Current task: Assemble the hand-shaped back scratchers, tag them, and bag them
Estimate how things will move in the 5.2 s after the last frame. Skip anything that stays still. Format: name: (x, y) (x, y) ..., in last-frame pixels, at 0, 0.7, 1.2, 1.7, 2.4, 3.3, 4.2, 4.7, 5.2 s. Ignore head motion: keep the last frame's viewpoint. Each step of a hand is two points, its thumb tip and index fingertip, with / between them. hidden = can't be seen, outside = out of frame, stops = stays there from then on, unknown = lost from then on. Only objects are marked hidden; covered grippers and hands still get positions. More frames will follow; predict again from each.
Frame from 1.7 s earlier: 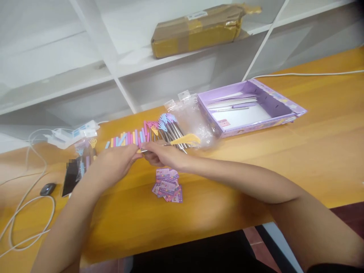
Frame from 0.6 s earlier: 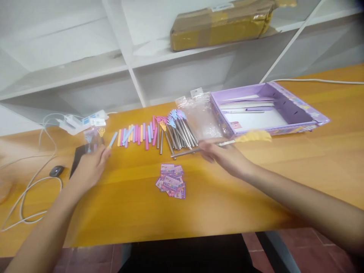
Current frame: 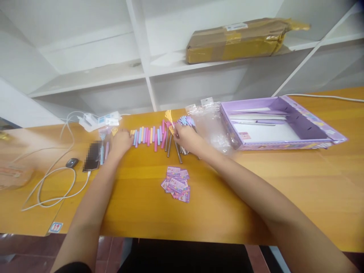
yellow hand-shaped back scratcher: (175, 131) (187, 137) (184, 134) stops
blue handle grip: (135, 138) (124, 140) stops
yellow hand-shaped back scratcher: (114, 133) (114, 137) (120, 135) (125, 139) (150, 157) (139, 141) (172, 159) (173, 150) (184, 134)
yellow handle grip: hidden (115, 152) (114, 155) (116, 161) (125, 185) (123, 175) (148, 171) (146, 167) hidden
clear plastic bag: (116, 142) (114, 145) (116, 145) (120, 148) (142, 164) (136, 145) (273, 55) (216, 124) (209, 123)
pink paper tag: hidden hidden hidden hidden (172, 129) (178, 165) (176, 172) hidden hidden
left hand: (131, 135)/(128, 134) (118, 135)/(111, 132) (121, 135)/(112, 131) unknown
right hand: (178, 135)/(176, 134) (177, 131)/(182, 135) (176, 128)/(179, 134) (177, 124)/(176, 116) (187, 118)/(176, 118) (163, 138)/(175, 142) (262, 62)/(262, 63) (214, 108)/(216, 99) (156, 146)/(163, 151)

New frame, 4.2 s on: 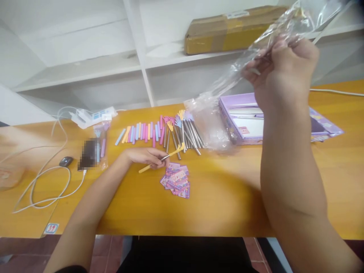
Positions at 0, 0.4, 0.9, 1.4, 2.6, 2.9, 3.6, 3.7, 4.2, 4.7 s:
yellow hand-shaped back scratcher: (171, 155) (172, 146) (184, 128) (183, 125) (183, 116) (186, 120) (190, 125) (190, 126) (195, 128) (196, 129)
yellow handle grip: (146, 168) (144, 164) hidden hidden (139, 125) (86, 114) (119, 136) stops
clear plastic bag: (279, 39) (215, 118) (209, 116) (209, 116) hidden hidden hidden hidden hidden hidden
purple hand-shaped back scratcher: (105, 131) (105, 131) (105, 131) (105, 131) (105, 131) (105, 131) (105, 128) (105, 128) (106, 130) (111, 119)
clear plastic bag: (104, 142) (104, 142) (104, 142) (104, 142) (104, 142) (104, 142) (104, 142) (98, 147) (100, 145) (89, 136)
pink paper tag: hidden hidden hidden hidden hidden (106, 124) hidden hidden hidden (113, 95)
left hand: (165, 165)/(167, 168) (161, 159)/(173, 158) (160, 138)/(160, 143) (152, 132)/(152, 137) (140, 126)/(135, 133) (91, 112)/(94, 119) (112, 129)/(109, 126) (109, 129)/(106, 128) (109, 136)/(103, 131) (122, 115)/(125, 117)
right hand: (265, 48)/(266, 49) (213, 102)/(214, 92) (154, 141)/(161, 146) (154, 124)/(173, 133) (163, 113)/(190, 122) unknown

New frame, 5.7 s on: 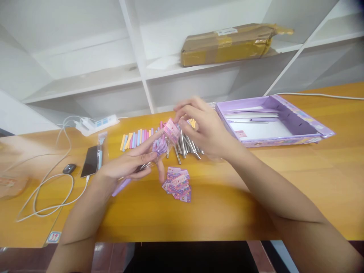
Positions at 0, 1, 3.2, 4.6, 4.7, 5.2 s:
purple hand-shaped back scratcher: (152, 154) (163, 144) (177, 113) (174, 144) stops
purple handle grip: (121, 187) (158, 173) (169, 140) (147, 143) stops
clear plastic bag: (145, 161) (168, 143) (218, 121) (213, 128) (213, 128) hidden
pink paper tag: (171, 131) (180, 182) (180, 182) hidden hidden hidden
left hand: (158, 154)/(166, 134) (169, 155)/(169, 163) (172, 143)/(171, 151) (141, 139)/(140, 146) (142, 139)/(141, 146) (145, 140)/(141, 146)
right hand: (181, 122)/(175, 125) (171, 125)/(178, 139) (223, 104)/(217, 94) (156, 140)/(170, 148) stops

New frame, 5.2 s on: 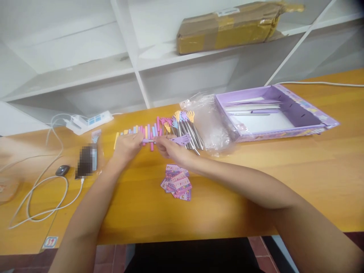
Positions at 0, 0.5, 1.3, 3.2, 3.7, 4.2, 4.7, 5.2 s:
purple hand-shaped back scratcher: (171, 140) (201, 157) (225, 230) hidden (205, 130) (191, 137) (189, 132) (189, 132)
purple handle grip: (143, 141) (168, 156) (178, 225) (139, 198) (124, 166) (113, 144) stops
blue hand-shaped back scratcher: (94, 143) (94, 143) (94, 143) (94, 143) (94, 143) (94, 143) (94, 143) (107, 144)
blue handle grip: (94, 161) (94, 161) (94, 161) (94, 161) (94, 161) (102, 162) (111, 164) (119, 165)
clear plastic bag: (96, 152) (96, 152) (96, 152) (96, 152) (96, 152) (96, 154) (96, 155) (114, 157)
pink paper tag: (96, 133) (96, 133) (96, 133) (96, 133) (96, 133) (96, 133) (95, 135) (105, 133)
left hand: (140, 137)/(137, 144) (160, 151)/(159, 161) (163, 229)/(168, 233) (137, 198)/(137, 206) unknown
right hand: (151, 137)/(166, 145) (172, 150)/(189, 164) (195, 220)/(213, 242) unknown

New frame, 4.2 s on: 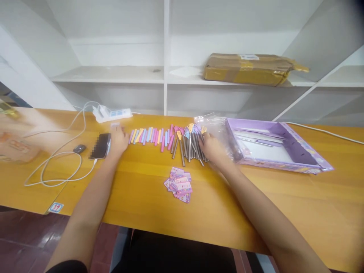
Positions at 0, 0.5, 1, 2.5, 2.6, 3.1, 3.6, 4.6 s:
blue hand-shaped back scratcher: (113, 131) (113, 132) (126, 135) (170, 188) (170, 188) (170, 188) (170, 188) (175, 192)
blue handle grip: (117, 149) (124, 153) (130, 156) (143, 209) (143, 208) (143, 207) (142, 206) (150, 211)
clear plastic bag: (112, 141) (112, 142) (129, 148) (162, 195) (163, 194) (163, 194) (162, 193) (166, 199)
pink paper tag: (115, 124) (114, 125) (125, 125) (185, 177) (184, 176) (185, 176) (186, 177) (183, 181)
left hand: (125, 134)/(123, 129) (117, 139)/(109, 133) (131, 142)/(124, 132) (182, 197)/(185, 189) (182, 197)/(184, 190) (182, 197)/(185, 188) (181, 196)/(186, 185) (181, 201)/(180, 202)
right hand: (200, 139)/(203, 138) (206, 151)/(204, 150) (209, 160)/(204, 159) (185, 179)/(183, 167) (189, 175)/(186, 164) (193, 174)/(191, 172) (193, 172)/(191, 174) (192, 174)/(191, 187)

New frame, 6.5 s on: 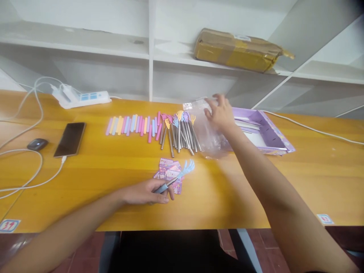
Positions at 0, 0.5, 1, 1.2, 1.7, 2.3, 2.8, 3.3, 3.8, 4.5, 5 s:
blue hand-shaped back scratcher: (179, 175) (180, 176) (179, 170) (179, 168) (195, 194) (207, 200) (244, 199) (223, 126) (186, 128) (188, 130) (188, 130)
blue handle grip: (162, 189) (163, 189) (160, 192) (158, 190) (167, 193) (179, 197) (142, 190) (98, 120) (105, 127) (109, 126) (108, 125)
clear plastic bag: (213, 125) (206, 132) (212, 130) stops
left hand: (172, 203)/(172, 200) (173, 201)/(171, 200) (170, 183)/(170, 194) (169, 181)/(170, 191) (166, 190)/(167, 194) (169, 199)/(170, 198) (132, 193)/(135, 192) (98, 127)/(96, 117) (106, 128)/(105, 126) (111, 131)/(112, 126) (122, 138)/(125, 140)
right hand: (205, 110)/(206, 101) (194, 119)/(194, 113) (203, 107)/(202, 98) (198, 131)/(196, 133) (170, 191)/(175, 199) (184, 189)/(194, 205) (229, 189)/(236, 204) (210, 124)/(223, 135) (181, 125)/(182, 127) (186, 171)/(198, 174) (207, 146)/(216, 153)

